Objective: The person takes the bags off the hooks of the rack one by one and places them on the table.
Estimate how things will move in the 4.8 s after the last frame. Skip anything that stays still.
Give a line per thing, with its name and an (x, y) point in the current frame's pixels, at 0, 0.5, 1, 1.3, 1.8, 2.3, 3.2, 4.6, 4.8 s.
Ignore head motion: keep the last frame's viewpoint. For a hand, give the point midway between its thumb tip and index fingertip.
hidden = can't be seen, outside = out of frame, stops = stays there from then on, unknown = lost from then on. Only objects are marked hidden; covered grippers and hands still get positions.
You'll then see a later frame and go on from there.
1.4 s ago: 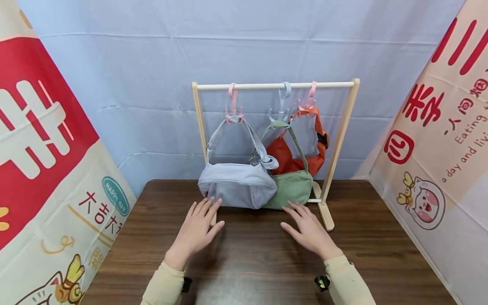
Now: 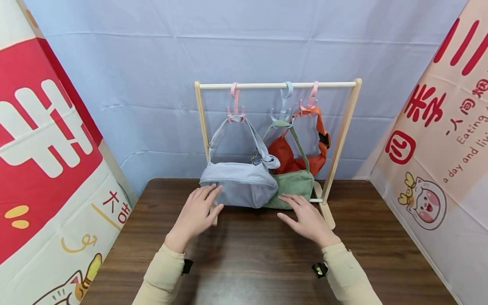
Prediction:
left hand: (228, 196) (227, 189) (227, 183) (228, 179) (230, 174) (232, 168) (234, 156) (239, 134) (239, 130)
right hand: (283, 206) (281, 201) (281, 195) (280, 192) (278, 187) (275, 182) (276, 174) (274, 154) (273, 151)

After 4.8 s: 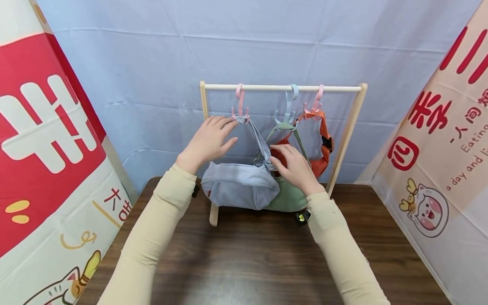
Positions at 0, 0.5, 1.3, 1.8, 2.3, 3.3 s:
left hand: (243, 131) (244, 122) (244, 109) (247, 103) (248, 97) (248, 95)
right hand: (276, 153) (274, 147) (272, 138) (274, 135) (273, 134) (265, 141)

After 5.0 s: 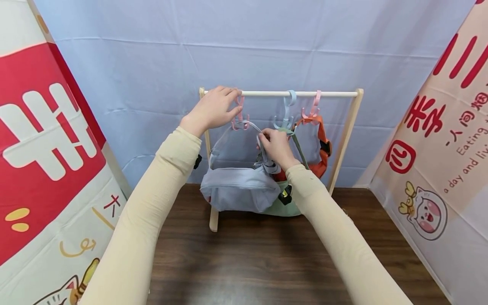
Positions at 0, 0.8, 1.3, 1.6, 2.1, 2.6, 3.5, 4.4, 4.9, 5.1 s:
light blue shoulder bag: (241, 189) (249, 183) (252, 180) (253, 179) (253, 178) (254, 181) (258, 188) (260, 195) stops
right hand: (263, 136) (264, 124) (264, 118) (265, 116) (266, 115) (268, 117) (271, 124) (274, 132) (277, 134) (277, 136)

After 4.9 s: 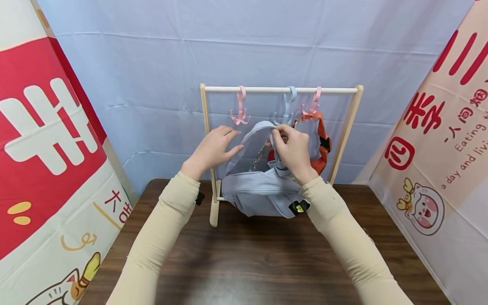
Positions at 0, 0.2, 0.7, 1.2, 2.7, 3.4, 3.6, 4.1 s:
light blue shoulder bag: (261, 192) (261, 194) (261, 198) (261, 202) (257, 206) (257, 207) (258, 209) (261, 208)
left hand: (247, 140) (248, 145) (249, 156) (246, 159) (241, 161) (238, 164) stops
right hand: (277, 131) (277, 133) (279, 136) (284, 141) (286, 160) (289, 168) (291, 169) (295, 171)

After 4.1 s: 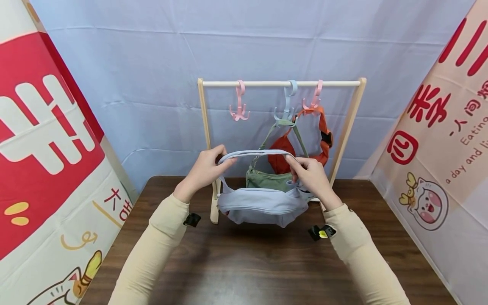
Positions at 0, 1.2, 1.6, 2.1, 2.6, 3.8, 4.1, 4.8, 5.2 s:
light blue shoulder bag: (262, 206) (262, 207) (262, 209) (260, 210) (256, 211) (242, 216) (239, 219) (234, 226) (231, 232)
left hand: (236, 162) (232, 168) (231, 172) (226, 175) (222, 179) (208, 179) (207, 179) (205, 180) (203, 183)
right hand: (296, 167) (301, 173) (303, 175) (303, 177) (302, 177) (286, 183) (284, 184) (280, 187) (276, 191)

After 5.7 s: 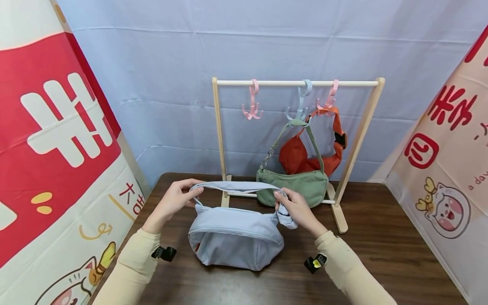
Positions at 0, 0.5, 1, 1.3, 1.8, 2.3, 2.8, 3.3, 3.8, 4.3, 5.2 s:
light blue shoulder bag: (236, 239) (231, 245) (227, 251) (226, 251) (225, 251) (221, 249) (217, 246) (215, 244) (213, 241) (211, 244) (206, 249)
left hand: (211, 187) (206, 192) (201, 197) (199, 199) (198, 197) (196, 197) (194, 195) (194, 195) (194, 193) (194, 195) (190, 200)
right hand: (281, 198) (276, 203) (270, 206) (269, 208) (265, 206) (262, 206) (259, 205) (257, 204) (257, 204) (254, 206) (250, 212)

